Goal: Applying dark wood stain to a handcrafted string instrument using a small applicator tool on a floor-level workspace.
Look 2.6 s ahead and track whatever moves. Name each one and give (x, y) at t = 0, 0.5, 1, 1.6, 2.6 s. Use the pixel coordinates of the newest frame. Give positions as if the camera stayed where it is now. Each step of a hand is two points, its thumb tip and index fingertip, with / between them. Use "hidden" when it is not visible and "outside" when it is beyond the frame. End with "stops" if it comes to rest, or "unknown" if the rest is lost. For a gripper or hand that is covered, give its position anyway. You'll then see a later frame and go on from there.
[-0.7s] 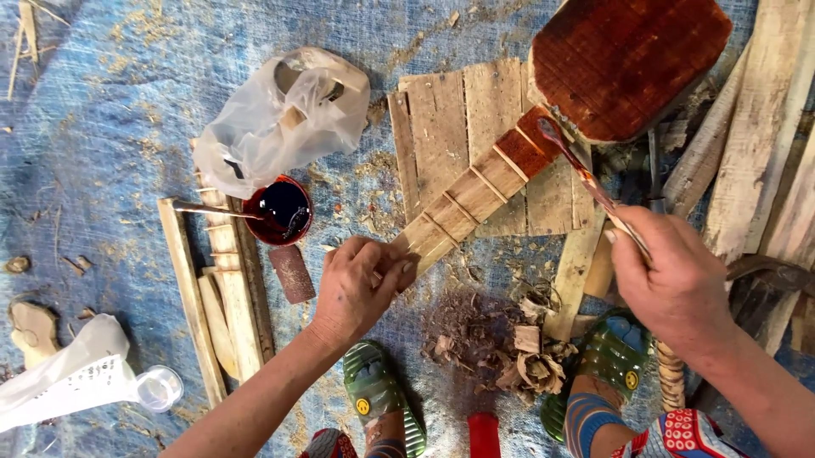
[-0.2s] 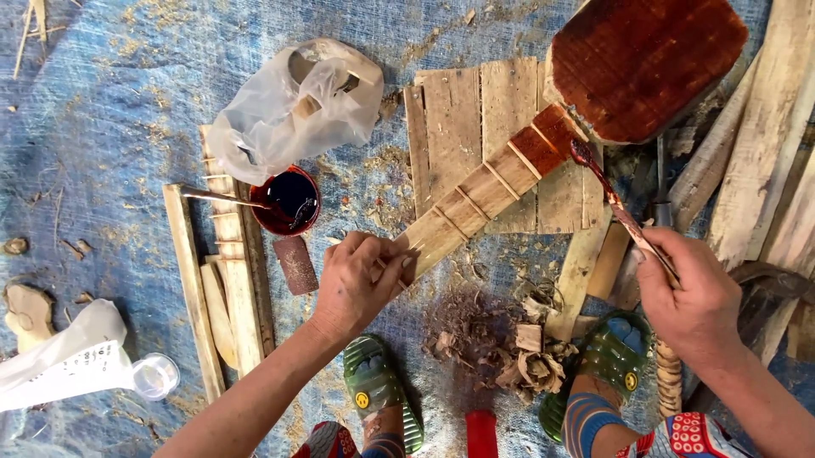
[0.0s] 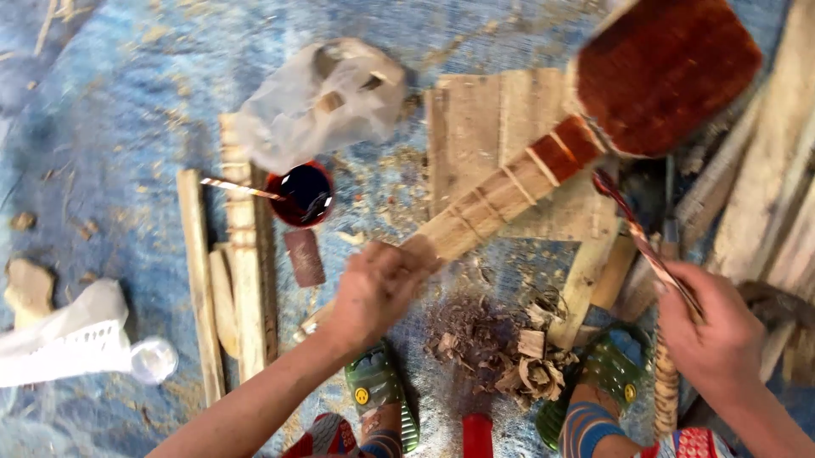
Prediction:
wooden string instrument with stained body: (545, 165) (532, 148) stops
stain-covered toothbrush applicator: (643, 242) (458, 196) (351, 162) (357, 154) (373, 146)
left hand: (424, 271)/(422, 263) (460, 378)/(466, 365) (429, 378)/(429, 362) (329, 271)/(308, 251) (336, 261)/(330, 252)
right hand: (670, 290)/(673, 265) (532, 192)/(502, 172) (383, 158)/(366, 152) (391, 167)/(378, 137) (391, 146)/(391, 142)

